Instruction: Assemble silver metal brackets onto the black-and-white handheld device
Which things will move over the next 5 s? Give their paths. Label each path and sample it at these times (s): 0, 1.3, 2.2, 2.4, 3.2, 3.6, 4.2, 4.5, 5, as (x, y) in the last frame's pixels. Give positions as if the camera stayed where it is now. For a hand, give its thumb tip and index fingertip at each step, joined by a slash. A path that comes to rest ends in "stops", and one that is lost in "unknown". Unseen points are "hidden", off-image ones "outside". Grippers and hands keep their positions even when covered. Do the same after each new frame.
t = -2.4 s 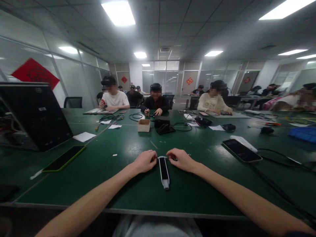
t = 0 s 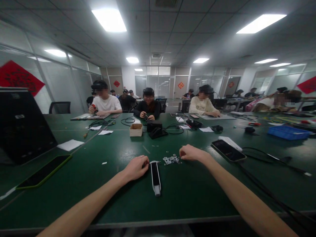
left hand: (148, 166)/(149, 167) (147, 166)/(149, 167) (148, 166)/(149, 167) (148, 166)/(149, 166) (148, 166)/(149, 166) (148, 166)/(149, 167) (151, 164)/(150, 159) (153, 166)/(152, 164) (147, 163)/(148, 164)
right hand: (184, 158)/(182, 159) (161, 164)/(159, 162) (159, 165)/(157, 163) (159, 166)/(157, 163) (177, 154)/(177, 155) (183, 163)/(183, 164) (162, 158)/(162, 159) (154, 164)/(154, 166) (160, 161)/(157, 161)

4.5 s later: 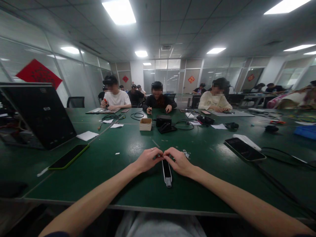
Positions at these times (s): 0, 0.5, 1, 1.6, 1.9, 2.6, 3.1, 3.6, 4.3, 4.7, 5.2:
left hand: (163, 158)/(162, 156) (157, 155)/(158, 155) (156, 157)/(157, 157) (157, 157)/(158, 157) stops
right hand: (165, 156)/(164, 158) (170, 154)/(167, 154) (171, 157)/(170, 157) (170, 156)/(169, 157) (170, 157)/(169, 157) (170, 157)/(171, 159) (178, 155)/(176, 155) (188, 147)/(186, 148) (186, 147)/(184, 148) (191, 151)/(191, 151) (190, 153)/(189, 153)

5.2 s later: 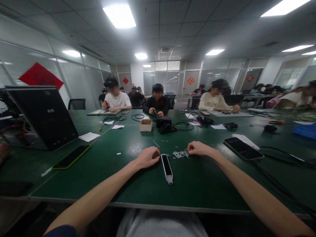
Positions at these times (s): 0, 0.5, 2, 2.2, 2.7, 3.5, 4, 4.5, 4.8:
right hand: (190, 153)/(189, 153) (188, 153)/(188, 153) (166, 157)/(165, 156) (168, 155)/(167, 155) (171, 156)/(170, 156) (196, 139)/(200, 138) (211, 139)/(219, 135) (221, 143)/(225, 145) (221, 144)/(225, 146)

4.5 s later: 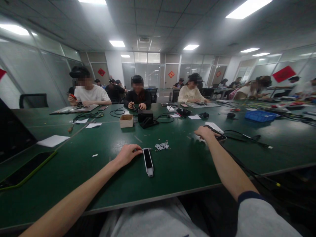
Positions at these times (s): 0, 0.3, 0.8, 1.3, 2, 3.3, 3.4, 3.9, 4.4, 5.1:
right hand: (196, 133)/(199, 134) (196, 133)/(199, 135) (184, 132)/(186, 132) (155, 147)/(155, 147) (161, 141)/(160, 141) (168, 144)/(169, 147) (168, 145)/(170, 147) (166, 143)/(164, 143) (154, 149)/(151, 148) (153, 151)/(151, 150)

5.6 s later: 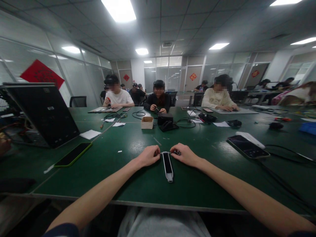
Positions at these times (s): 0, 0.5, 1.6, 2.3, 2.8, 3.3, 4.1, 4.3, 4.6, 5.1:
left hand: (159, 155)/(159, 155) (159, 155)/(160, 155) (159, 155)/(159, 155) (159, 155)/(160, 155) (159, 155)/(160, 154) (160, 155)/(160, 154) (159, 155)/(160, 154) (159, 155)/(160, 153) (158, 149)/(159, 148) (163, 151)/(165, 150)
right hand: (172, 155)/(171, 153) (170, 155)/(169, 154) (171, 155)/(169, 153) (170, 156)/(169, 153) (194, 142)/(192, 142) (188, 149)/(185, 149) (188, 147)/(187, 150) (187, 145)/(187, 147) (176, 146)/(175, 148) (167, 148)/(166, 151)

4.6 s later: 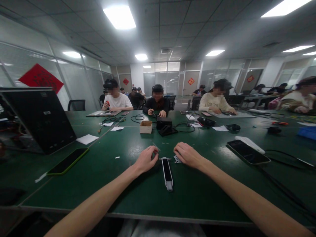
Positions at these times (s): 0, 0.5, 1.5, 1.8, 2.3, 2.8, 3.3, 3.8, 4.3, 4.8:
left hand: (157, 155)/(158, 153) (162, 158)/(164, 156) (157, 162)/(159, 160) (158, 161)/(160, 160) (159, 161)/(161, 160) (159, 161)/(161, 158) stops
right hand: (176, 152)/(175, 153) (167, 154)/(165, 157) (173, 160)/(173, 159) (172, 161)/(173, 161) (173, 158)/(173, 159) (187, 153)/(186, 155) (185, 159)/(187, 161) (195, 156)/(197, 156) (195, 159)/(195, 158) (193, 163)/(193, 164)

